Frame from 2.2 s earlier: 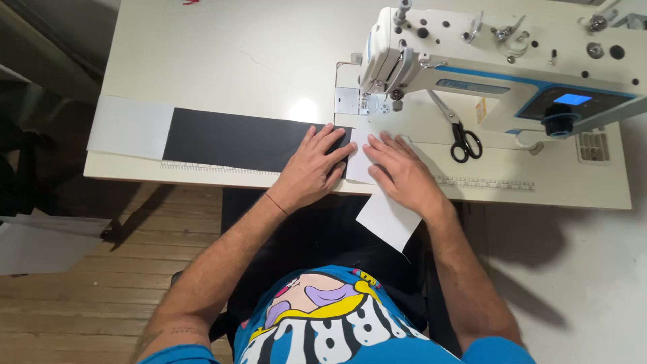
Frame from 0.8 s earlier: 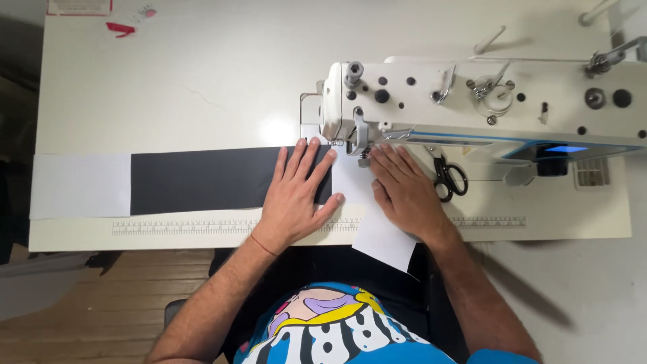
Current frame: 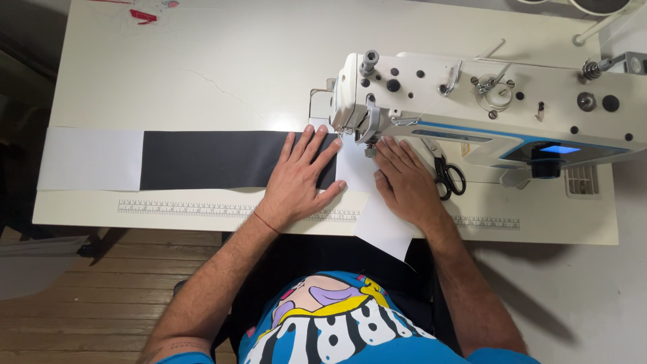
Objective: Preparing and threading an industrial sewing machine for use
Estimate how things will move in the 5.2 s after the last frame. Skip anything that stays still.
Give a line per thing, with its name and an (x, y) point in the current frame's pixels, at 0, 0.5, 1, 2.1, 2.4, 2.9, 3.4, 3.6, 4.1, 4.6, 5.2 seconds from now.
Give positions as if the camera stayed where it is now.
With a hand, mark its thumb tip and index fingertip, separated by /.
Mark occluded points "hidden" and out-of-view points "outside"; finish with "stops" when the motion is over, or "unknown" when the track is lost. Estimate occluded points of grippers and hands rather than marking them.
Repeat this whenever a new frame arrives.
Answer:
black and white fabric strip: (239, 160) (239, 159) (238, 161) (240, 162) (239, 159) (236, 159) (238, 158) (240, 156) (241, 148) (243, 140) (242, 123)
left hand: (346, 183)/(341, 140) (347, 186)/(338, 145) (339, 184)/(340, 160) (358, 172)/(294, 124) (357, 171)/(294, 121) (354, 169)/(289, 121) (357, 172)/(291, 119) (358, 170)/(293, 116) (360, 168)/(294, 108) (362, 159)/(294, 99) (361, 147)/(296, 84)
right hand: (375, 172)/(370, 152) (374, 172)/(371, 152) (376, 174)/(369, 150) (376, 174)/(373, 147) (375, 173)/(372, 147) (451, 198)/(466, 179) (445, 198)/(449, 188) (351, 202)/(369, 159) (357, 202)/(372, 155) (361, 193)/(378, 145) (362, 182)/(380, 141)

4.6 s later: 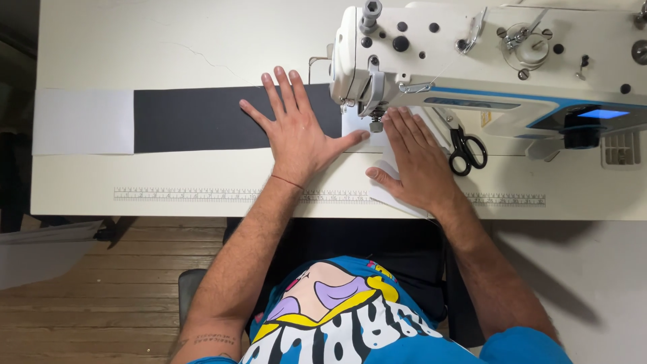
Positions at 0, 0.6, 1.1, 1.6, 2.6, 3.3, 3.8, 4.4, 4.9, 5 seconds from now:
black and white fabric strip: (237, 118) (234, 99) (232, 91) (231, 85) (231, 82) (235, 80) (225, 94) stops
left hand: (368, 134)/(290, 69) (367, 121)/(291, 52) (366, 118)/(290, 41) (361, 141)/(308, 45) (351, 157)/(326, 74) (357, 149)/(336, 83) (354, 151)/(321, 89) stops
right hand: (367, 171)/(385, 117) (369, 159)/(388, 113) (470, 168)/(496, 148) (468, 181)/(493, 157) (462, 190)/(489, 171) (562, 187)/(624, 159) (549, 157)/(624, 130) (543, 153)/(616, 130) stops

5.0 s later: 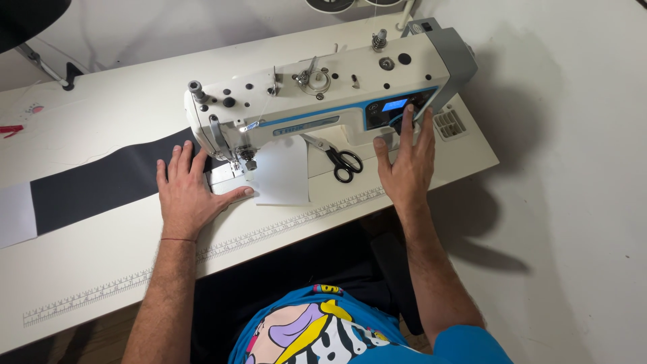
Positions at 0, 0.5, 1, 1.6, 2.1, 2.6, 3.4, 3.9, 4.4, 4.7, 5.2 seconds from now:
black and white fabric strip: (120, 178) (120, 177) (128, 176) (130, 169) (125, 166) (112, 180) (68, 247) (45, 221) (59, 177) (113, 137) (131, 120)
black-handled scissors: (333, 155) (333, 155) (333, 155) (333, 155) (335, 155) (344, 153) (353, 159) stops
left hand: (252, 190)/(207, 149) (251, 189)/(207, 148) (251, 194)/(210, 147) (253, 194)/(227, 152) (251, 181)/(215, 133) (237, 178)/(188, 132) (167, 212)/(104, 196) (196, 192)/(149, 173) (181, 144)/(161, 121) (206, 125)/(211, 107) (186, 169)/(181, 151)
right hand: (376, 139)/(409, 106) (375, 139)/(407, 108) (372, 145)/(403, 113) (334, 180)/(341, 163) (341, 172)/(345, 158) (352, 172)/(356, 159) (357, 183)/(365, 178) (321, 187)/(333, 173) (291, 216)/(295, 201) (285, 218)/(286, 201) (263, 200)/(267, 173)

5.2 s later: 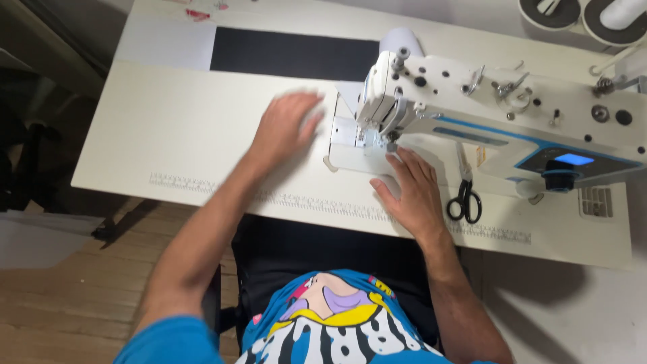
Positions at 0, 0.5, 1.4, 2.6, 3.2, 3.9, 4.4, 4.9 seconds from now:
small metal bobbin case: hidden hidden hidden hidden hidden (332, 219) (492, 182) (544, 170)
left hand: (320, 119)/(324, 100) (310, 243)/(316, 226) (350, 252)/(361, 250) (298, 244)/(304, 241) (327, 238)/(330, 236) (336, 230)/(336, 229) (395, 93)/(404, 79) (451, 102)/(467, 77)
right hand: (371, 181)/(388, 158) (345, 181)/(354, 160) (323, 182)/(348, 157) (317, 174)/(344, 157) (357, 176)/(371, 169) (380, 159)/(389, 148) (489, 186)/(495, 168) (539, 178)/(544, 170)

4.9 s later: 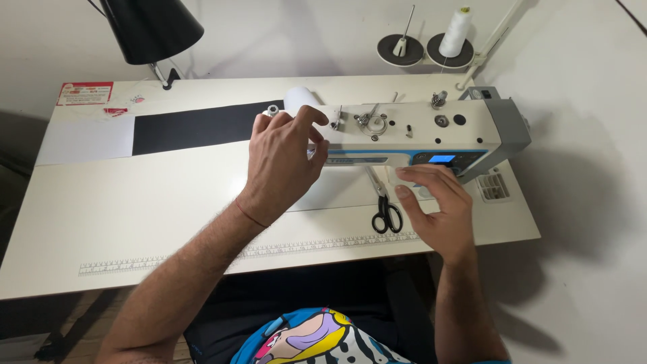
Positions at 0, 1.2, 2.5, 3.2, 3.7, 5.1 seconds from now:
small metal bobbin case: (398, 178) (379, 194) (508, 194) (359, 231) (330, 249) (321, 244)
left hand: (320, 144)/(322, 123) (237, 177)/(232, 167) (212, 230)/(202, 228) (297, 265)/(287, 257) (323, 261)/(308, 244) (319, 251)/(294, 221)
right hand: (397, 185)/(398, 178) (380, 196)/(380, 186) (508, 200)/(512, 191) (357, 239)/(366, 226) (332, 264)/(334, 238) (324, 253)/(328, 235)

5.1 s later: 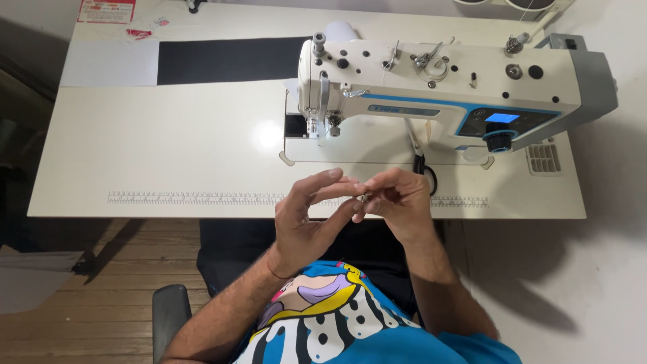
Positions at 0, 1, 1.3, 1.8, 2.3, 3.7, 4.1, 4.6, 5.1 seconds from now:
black-handled scissors: (419, 159) (437, 178) (420, 217) (397, 212) (405, 210) (393, 210) (388, 214) (398, 214) (412, 177)
small metal bobbin case: (363, 197) (269, 204) (277, 211) (292, 207) (298, 206) (286, 202) (285, 201) (285, 204) (295, 214)
left hand: (363, 204)/(342, 168) (276, 206)/(229, 174) (281, 216)/(249, 193) (292, 208)/(273, 192) (303, 211)/(279, 186) (291, 203)/(263, 166) (287, 204)/(257, 161) (291, 203)/(266, 179) (301, 214)/(276, 186)
right hand: (361, 207)/(367, 189) (446, 208)/(453, 195) (418, 267)/(454, 236) (414, 264)/(450, 230) (427, 243)/(457, 226) (407, 243)/(429, 228) (398, 248)/(421, 231) (404, 261)/(433, 232) (354, 217)/(360, 213)

